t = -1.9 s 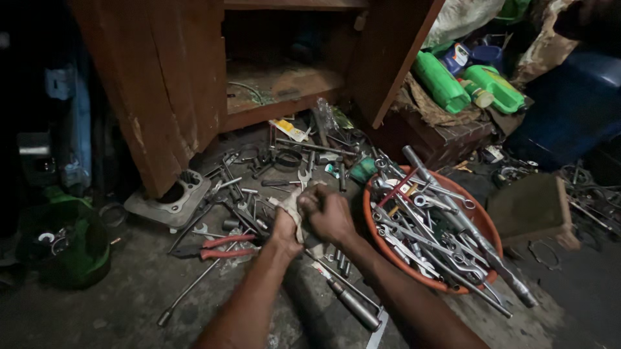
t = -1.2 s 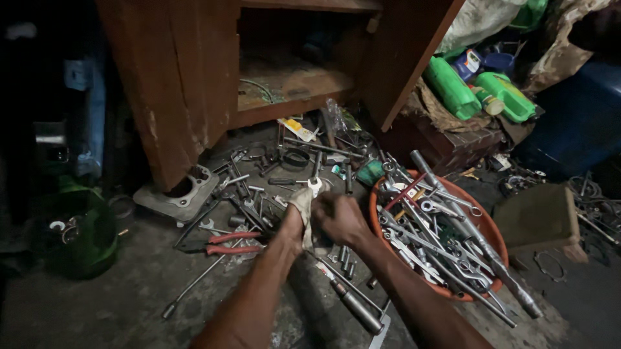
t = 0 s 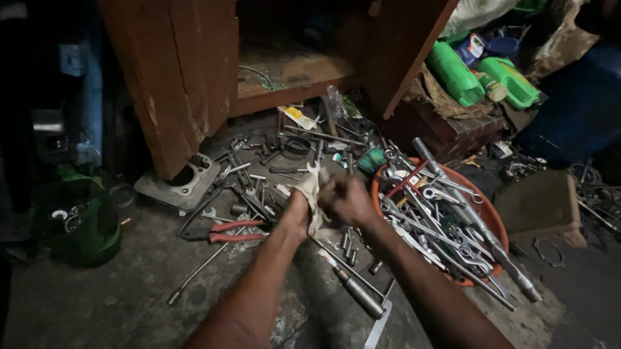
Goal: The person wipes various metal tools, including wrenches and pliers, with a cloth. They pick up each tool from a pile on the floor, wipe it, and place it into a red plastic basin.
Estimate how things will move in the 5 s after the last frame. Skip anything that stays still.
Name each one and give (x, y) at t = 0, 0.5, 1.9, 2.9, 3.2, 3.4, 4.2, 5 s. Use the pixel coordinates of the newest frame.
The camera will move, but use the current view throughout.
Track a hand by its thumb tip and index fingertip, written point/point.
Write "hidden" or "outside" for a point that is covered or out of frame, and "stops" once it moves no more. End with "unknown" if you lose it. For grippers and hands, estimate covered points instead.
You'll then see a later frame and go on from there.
stained cloth rag: (310, 197) (312, 209) (319, 202) (318, 186) (317, 199) (299, 198) (287, 199) (262, 193)
open-end wrench: (314, 178) (316, 197) (351, 174) (337, 195) (434, 219) (494, 234) (504, 286) (504, 286)
left hand: (310, 176)/(324, 180) (309, 188)/(325, 195) (317, 186)/(328, 190) (319, 194)/(321, 189) (308, 165)/(321, 173) (292, 167)/(298, 180) (283, 176)/(280, 190) (246, 165)/(262, 166)
right hand: (324, 197)/(328, 195) (336, 210)/(333, 206) (342, 176)/(338, 182) (336, 201)/(333, 198) (374, 194)/(373, 188) (429, 187)/(434, 188) (321, 236)/(314, 226) (278, 280)/(285, 269)

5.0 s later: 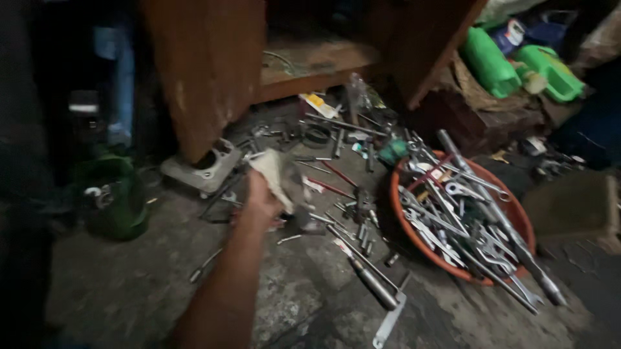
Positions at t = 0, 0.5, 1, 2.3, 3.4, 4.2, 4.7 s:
stained cloth rag: (279, 182) (246, 197) (243, 223) (262, 200) (322, 235) (302, 204) (282, 181)
steel extension bar: (321, 219) (321, 219) (317, 219) (316, 202) (352, 182) (335, 227) hidden
left hand: (265, 153)/(281, 155) (235, 168)/(253, 170) (247, 194)/(264, 198) (262, 161)/(277, 167) (335, 202)/(343, 215) (299, 170)/(309, 179) (267, 161)/(280, 170)
right hand: (293, 269)/(300, 257) (346, 217)/(346, 211) (335, 232)/(341, 226) (348, 217)/(346, 225) (338, 181)/(335, 184) (334, 242)/(330, 238) (432, 206)/(440, 202)

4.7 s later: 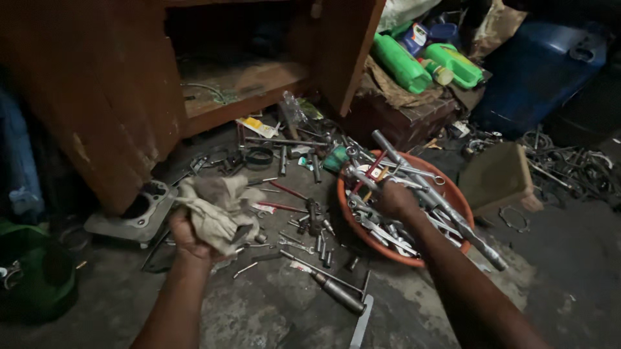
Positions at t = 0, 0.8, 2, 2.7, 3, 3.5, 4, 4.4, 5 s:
stained cloth rag: (219, 209) (202, 231) (239, 231) (265, 232) (266, 231) (247, 233) (239, 222) (248, 228) (240, 228)
short steel socket: hidden hidden (263, 202) (269, 211) (276, 221) (300, 204) (270, 217) (275, 221) (277, 211)
left hand: (199, 192)/(215, 199) (188, 193)/(205, 197) (236, 201)/(247, 212) (272, 195)/(281, 202) (272, 202)/(283, 206) (234, 205)/(251, 206) (234, 190)/(254, 195) (237, 187)/(258, 194) (228, 189)/(251, 200)
right hand: (376, 203)/(382, 197) (314, 228)/(327, 219) (257, 207)/(261, 186) (278, 215)/(278, 203) (275, 222)/(275, 215) (299, 206)/(297, 201) (274, 222)/(270, 211) (272, 207)/(276, 224) (278, 191)/(286, 202)

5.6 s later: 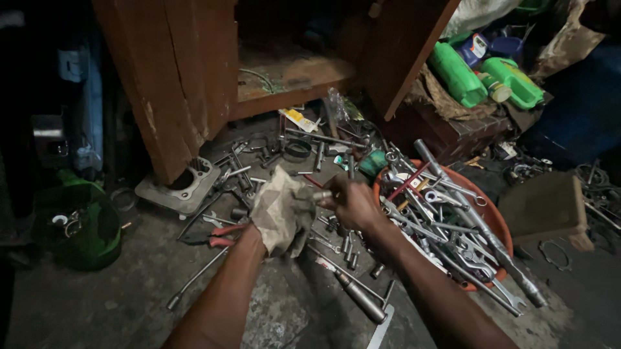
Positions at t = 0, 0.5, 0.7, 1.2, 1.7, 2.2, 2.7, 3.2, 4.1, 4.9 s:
stained cloth rag: (282, 211) (290, 225) (292, 217) (284, 213) (271, 186) (237, 189) (232, 206) (286, 225) (307, 213) (308, 231)
short steel socket: (322, 196) (315, 196) (332, 194) (365, 190) hidden hidden hidden hidden hidden hidden
thin screwdriver bit: hidden hidden hidden hidden (274, 255) (274, 255) (271, 256) (291, 205) hidden hidden
left hand: (282, 169)/(302, 190) (302, 199)/(314, 200) (310, 205)/(312, 200) (292, 179)/(297, 184) (271, 157)/(277, 162) (244, 165)/(251, 169) (243, 196)/(248, 202) (291, 195)/(297, 203) (312, 189)/(317, 198) (311, 202)/(315, 208)
right hand: (326, 203)/(326, 191) (321, 188)/(328, 199) (330, 188)/(320, 213) (372, 184)/(368, 197) (414, 221)/(418, 220) (308, 246)/(307, 237) (285, 257)/(288, 251) (329, 182)/(335, 189) (350, 231)/(360, 230) (360, 250)/(362, 247)

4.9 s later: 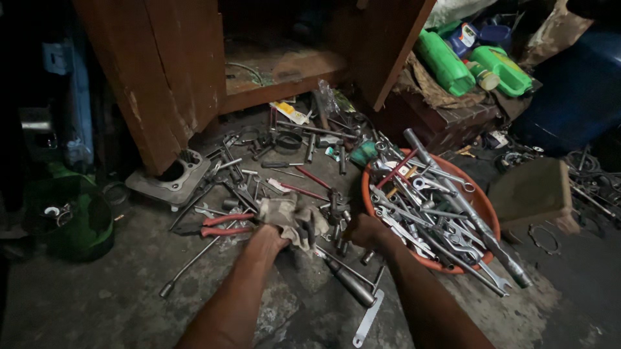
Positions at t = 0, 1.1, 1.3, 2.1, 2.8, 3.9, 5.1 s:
stained cloth rag: (293, 220) (286, 225) (290, 227) (276, 217) (252, 222) (292, 221) (249, 203)
T-handle socket wrench: (344, 266) (344, 266) (344, 266) (344, 266) (328, 249) (313, 198) (268, 202)
left hand: (295, 192)/(300, 197) (296, 205)/(300, 208) (292, 201)/(296, 205) (281, 193)/(287, 197) (252, 199)/(259, 203) (293, 201)/(302, 207) (264, 177)/(276, 180)
right hand: (345, 238)/(347, 236) (303, 216)/(301, 206) (323, 206)/(319, 205) (354, 219)/(358, 218) (315, 259)/(326, 256) (317, 158)/(320, 166) (311, 189)/(305, 201)

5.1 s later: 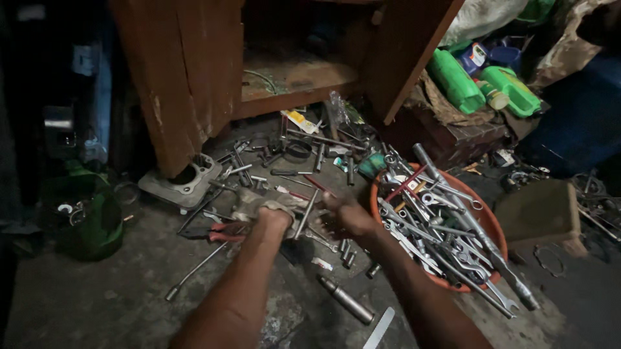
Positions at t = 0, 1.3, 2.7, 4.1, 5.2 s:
stained cloth rag: (262, 209) (259, 206) (308, 240) (276, 241) (282, 211)
T-handle socket wrench: (289, 210) (314, 200) (397, 174) (310, 222) (322, 198)
left hand: (278, 184)/(290, 187) (252, 182)/(266, 183) (324, 242)/(319, 226) (273, 206)/(280, 223) (279, 178)/(285, 187)
right hand: (327, 199)/(321, 211) (353, 194)/(349, 204) (391, 186)/(380, 196) (333, 229)/(362, 237) (328, 208)/(342, 213)

